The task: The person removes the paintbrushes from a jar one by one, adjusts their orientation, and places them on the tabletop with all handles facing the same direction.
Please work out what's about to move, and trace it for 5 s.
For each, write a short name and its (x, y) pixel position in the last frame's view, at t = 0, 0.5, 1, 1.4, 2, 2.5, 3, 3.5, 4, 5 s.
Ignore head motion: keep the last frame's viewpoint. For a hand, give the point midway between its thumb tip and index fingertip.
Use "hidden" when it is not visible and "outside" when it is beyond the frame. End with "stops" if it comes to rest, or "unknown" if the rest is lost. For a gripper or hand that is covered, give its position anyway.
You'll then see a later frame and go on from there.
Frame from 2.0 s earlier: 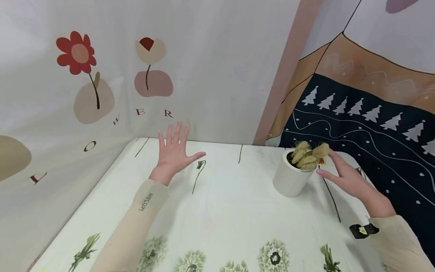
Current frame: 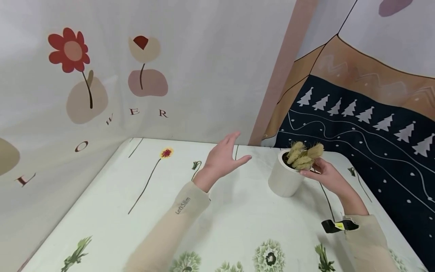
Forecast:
left hand: (239, 144) (249, 145) (260, 148) (266, 150) (276, 154) (283, 158) stops

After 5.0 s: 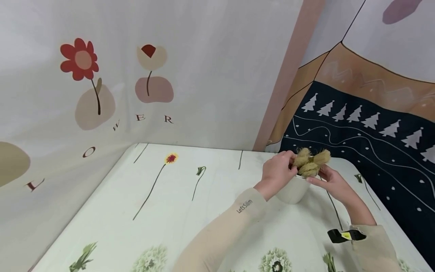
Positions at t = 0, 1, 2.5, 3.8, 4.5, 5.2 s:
narrow paintbrush with orange handle: (299, 161) (295, 156) (270, 143) (240, 144) (236, 148) (237, 155)
left hand: (291, 165) (289, 151) (257, 133) (229, 133) (225, 137) (227, 143)

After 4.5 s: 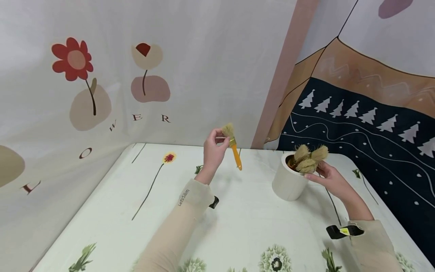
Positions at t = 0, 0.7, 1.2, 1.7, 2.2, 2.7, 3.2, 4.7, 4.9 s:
narrow paintbrush with orange handle: (234, 146) (237, 153) (240, 161) (242, 167) (243, 172) (246, 181) (246, 184) stops
left hand: (222, 135) (225, 142) (228, 148) (232, 153) (234, 158) (237, 168) (237, 173) (233, 170) (234, 169)

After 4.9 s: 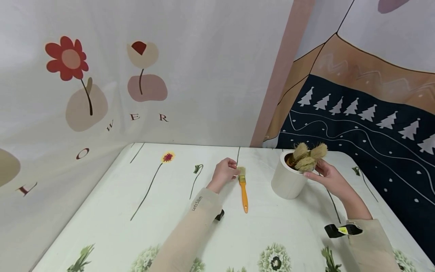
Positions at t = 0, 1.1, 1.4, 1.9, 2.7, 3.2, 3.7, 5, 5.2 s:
left hand: (232, 168) (238, 161) (244, 158) (254, 154) (280, 157) (291, 163) (292, 164) stops

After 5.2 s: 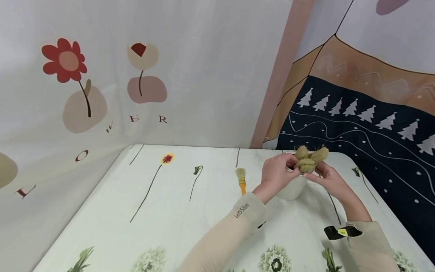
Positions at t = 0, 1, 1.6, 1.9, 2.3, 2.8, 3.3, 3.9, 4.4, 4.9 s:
wide paintbrush with orange handle: hidden hidden (300, 165) (299, 163) (297, 160) (294, 159) (295, 164) (294, 165) (294, 160) (293, 158)
left hand: (293, 167) (291, 166) (290, 160) (292, 159) (290, 153) (285, 151) (291, 161) (292, 162) (289, 150) (286, 149)

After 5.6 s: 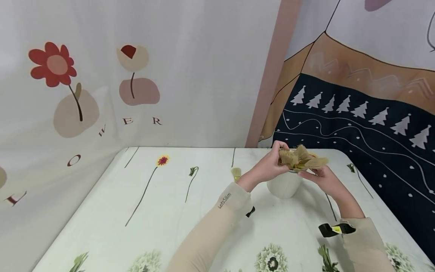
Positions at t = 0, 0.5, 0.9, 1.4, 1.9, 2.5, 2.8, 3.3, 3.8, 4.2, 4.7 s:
wide paintbrush with orange handle: (287, 160) (286, 151) (288, 155) (285, 149) (281, 143) (266, 134) (258, 132) (243, 132) (231, 137) (222, 143) (222, 157)
left hand: (284, 158) (286, 145) (290, 152) (291, 144) (283, 136) (264, 118) (250, 115) (233, 118) (221, 122) (214, 130) (213, 143)

